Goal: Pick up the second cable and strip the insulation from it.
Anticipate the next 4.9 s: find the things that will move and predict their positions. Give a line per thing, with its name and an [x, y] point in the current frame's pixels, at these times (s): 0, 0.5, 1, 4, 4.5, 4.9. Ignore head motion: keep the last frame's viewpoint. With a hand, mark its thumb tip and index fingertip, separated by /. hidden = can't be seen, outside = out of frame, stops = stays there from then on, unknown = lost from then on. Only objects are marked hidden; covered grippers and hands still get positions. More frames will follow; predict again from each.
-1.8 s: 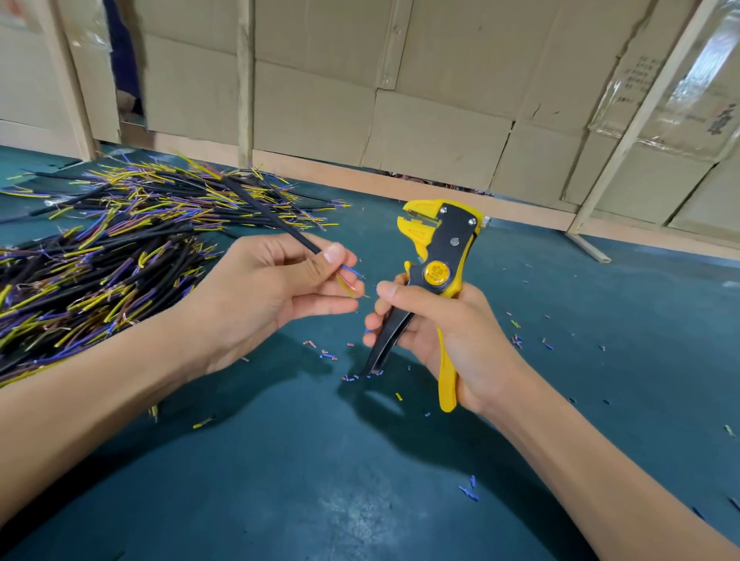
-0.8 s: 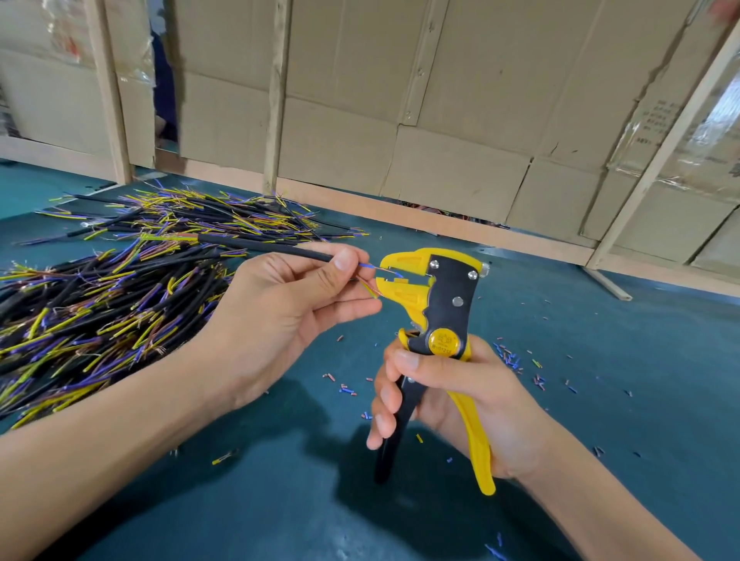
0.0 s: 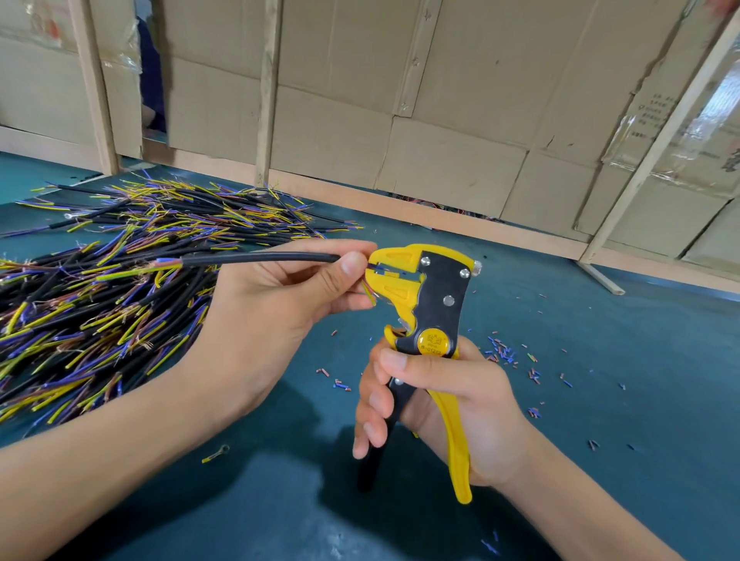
yellow and black wire stripper: [432, 342] [435, 341] [432, 345] [460, 345] [477, 338] [491, 331]
short black three-core cable: [257, 257] [253, 239] [258, 245] hidden hidden hidden
left hand: [353, 263]/[370, 248] [340, 249]/[366, 239] [345, 254]/[370, 242] unknown
right hand: [376, 362]/[380, 384] [375, 356]/[377, 382] [372, 359]/[376, 382] [435, 394]/[451, 406] unknown

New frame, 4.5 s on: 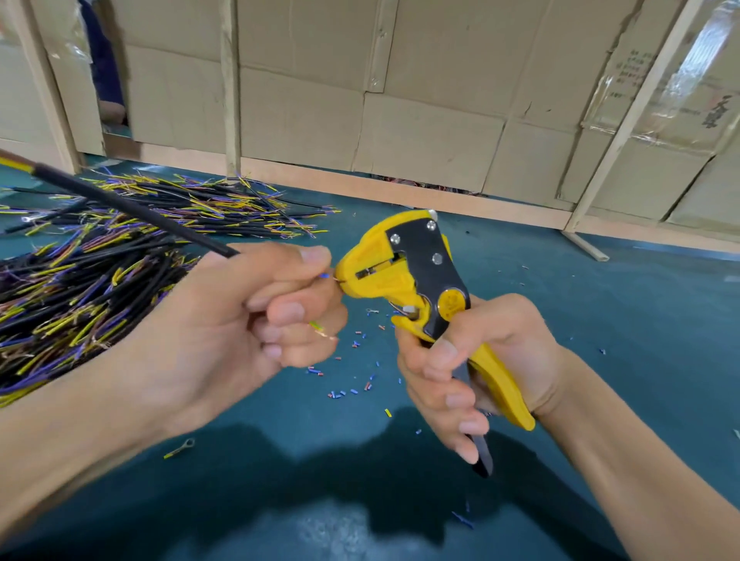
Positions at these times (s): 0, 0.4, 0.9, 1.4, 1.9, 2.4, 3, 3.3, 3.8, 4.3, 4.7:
yellow and black wire stripper: [436, 312] [449, 304] [475, 284] [444, 271] [452, 269] [484, 256] [453, 271] [445, 274] [456, 266] [452, 270] [440, 277]
short black three-core cable: hidden hidden [140, 224] [202, 266] [211, 271] [265, 286] [250, 271] [253, 270] [280, 331] [308, 318] [302, 304]

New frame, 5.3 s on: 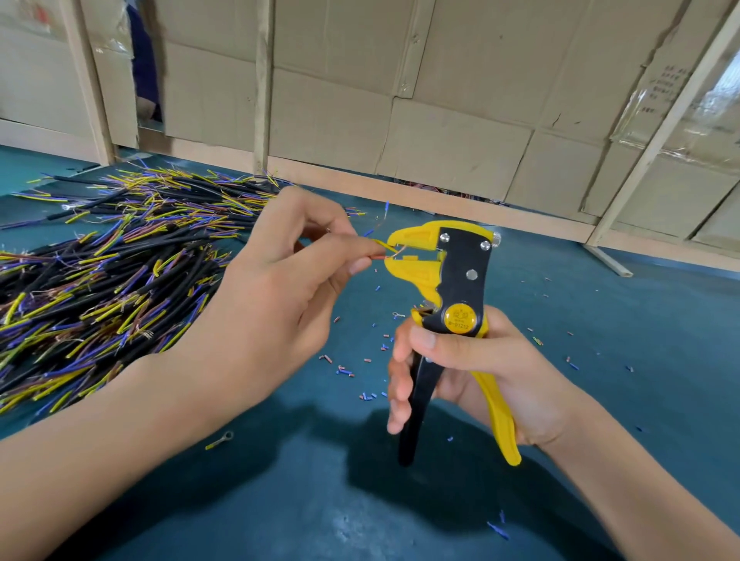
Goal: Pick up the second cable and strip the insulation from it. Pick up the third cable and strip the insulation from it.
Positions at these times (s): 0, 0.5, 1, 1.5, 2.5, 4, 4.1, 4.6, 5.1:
yellow and black wire stripper: [459, 318] [466, 313] [459, 326] [457, 328] [472, 322] [561, 279] [551, 281] [497, 292] [490, 286]
short black three-core cable: [303, 245] [305, 247] [305, 240] [310, 239] [323, 263] [456, 359] [441, 339] stops
left hand: [346, 253]/[370, 240] [358, 259]/[378, 226] [359, 254]/[380, 212] [360, 257]/[384, 210] [331, 283]/[382, 274] [461, 362]/[491, 367] [379, 317]/[402, 288] [246, 263]/[235, 265] [397, 309]/[395, 271]
right hand: [405, 339]/[392, 360] [411, 334]/[396, 353] [404, 348]/[395, 366] [395, 352]/[414, 378] [447, 375]/[461, 389] [542, 276]/[550, 297] [529, 279]/[545, 302] [489, 303]/[503, 309] [431, 292]/[428, 300]

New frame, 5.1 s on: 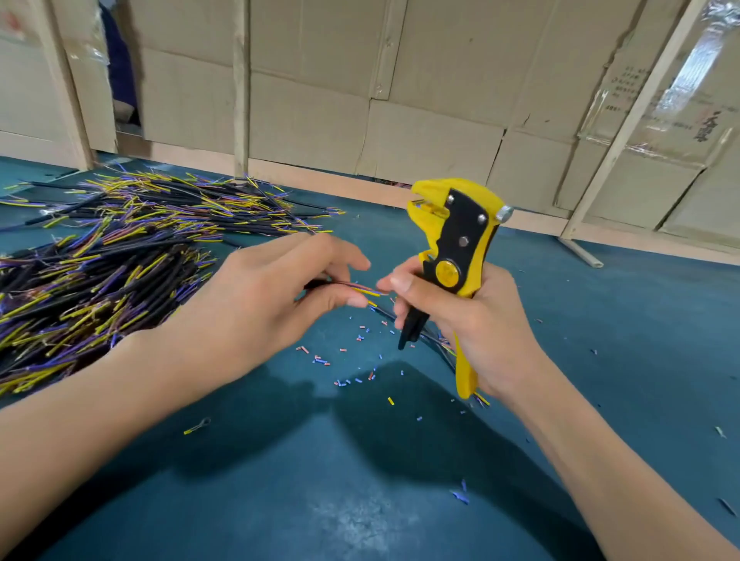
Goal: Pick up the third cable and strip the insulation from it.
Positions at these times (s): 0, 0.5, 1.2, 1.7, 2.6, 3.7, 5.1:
yellow and black wire stripper: [447, 273] [482, 257] [476, 257] [442, 278] [425, 295] [436, 289] [415, 269]
short black three-core cable: [314, 283] [341, 261] [362, 250] [387, 341] [362, 357] [305, 281] [283, 273]
left hand: [362, 297]/[359, 261] [334, 279]/[337, 268] [352, 305]/[384, 285] [376, 295]/[372, 331] [359, 274]/[351, 264] [345, 255]/[364, 271] [338, 255]/[329, 248]
right hand: [394, 281]/[392, 288] [425, 271]/[436, 259] [424, 255]/[427, 265] [379, 304]/[390, 292] [356, 312]/[359, 297] [387, 267]/[366, 283] [378, 288]/[363, 269]

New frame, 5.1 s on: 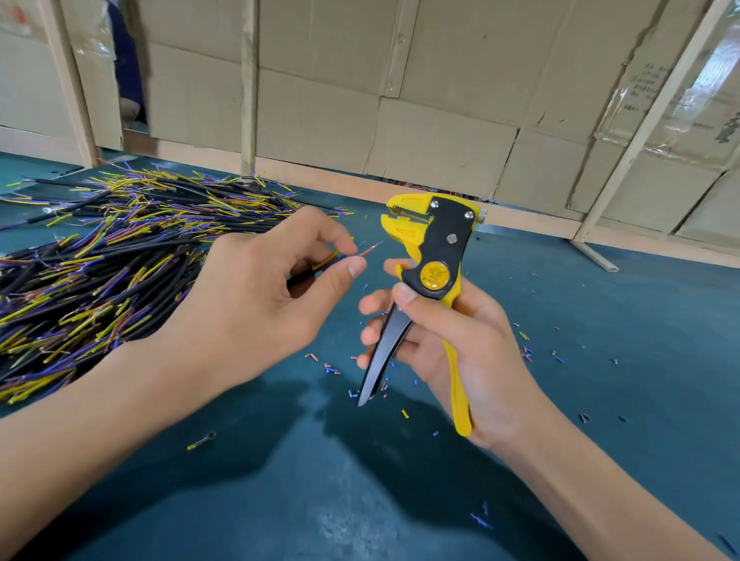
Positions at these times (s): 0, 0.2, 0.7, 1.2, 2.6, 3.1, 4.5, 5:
yellow and black wire stripper: [435, 275] [439, 278] [422, 304] [422, 307] [429, 305] [437, 302] [475, 261] [468, 265]
short black three-core cable: [296, 279] [291, 269] [276, 260] [271, 266] [273, 257] [274, 255] [294, 305] [311, 301]
left hand: [355, 260]/[344, 252] [343, 243]/[339, 243] [320, 220]/[323, 222] [320, 227]/[324, 229] [330, 226]/[351, 229] [333, 223]/[358, 225] [370, 297]/[362, 268] [367, 295]/[374, 288]
right hand: [396, 295]/[379, 274] [400, 297]/[369, 283] [383, 326]/[355, 329] [385, 331]/[353, 331] [390, 332]/[354, 327] [399, 332]/[361, 329] [413, 286]/[413, 280] [401, 298]/[417, 278]

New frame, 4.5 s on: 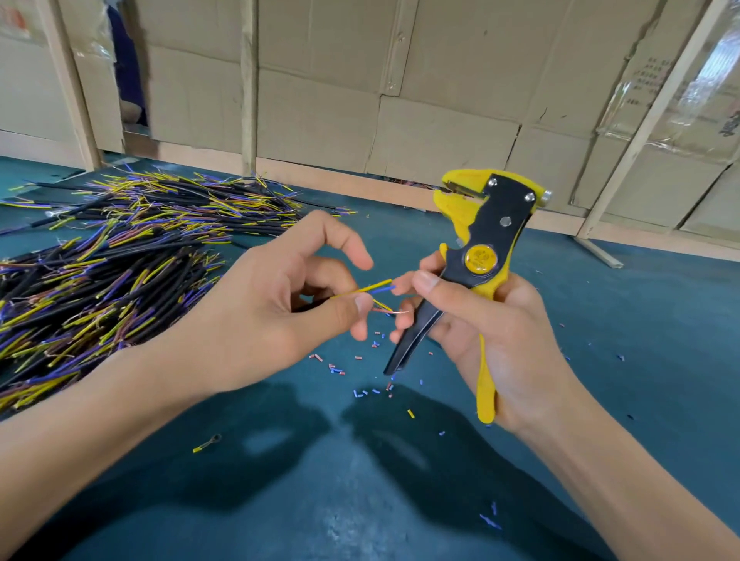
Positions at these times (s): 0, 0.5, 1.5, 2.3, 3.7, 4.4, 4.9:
yellow and black wire stripper: [480, 259] [473, 264] [440, 298] [436, 302] [439, 310] [455, 297] [543, 254]
short black three-core cable: [298, 307] [313, 302] [288, 251] [293, 257] [281, 267] [287, 295] [412, 292]
left hand: [375, 297]/[366, 267] [371, 295]/[378, 288] [324, 231]/[325, 226] [329, 233]/[326, 226] [327, 232]/[333, 222] [333, 262]/[349, 255] [416, 315]/[464, 334]
right hand: [418, 285]/[418, 279] [405, 298]/[421, 278] [384, 346]/[376, 327] [382, 352]/[374, 334] [378, 357]/[376, 350] [393, 323]/[445, 353] [505, 253]/[519, 280]

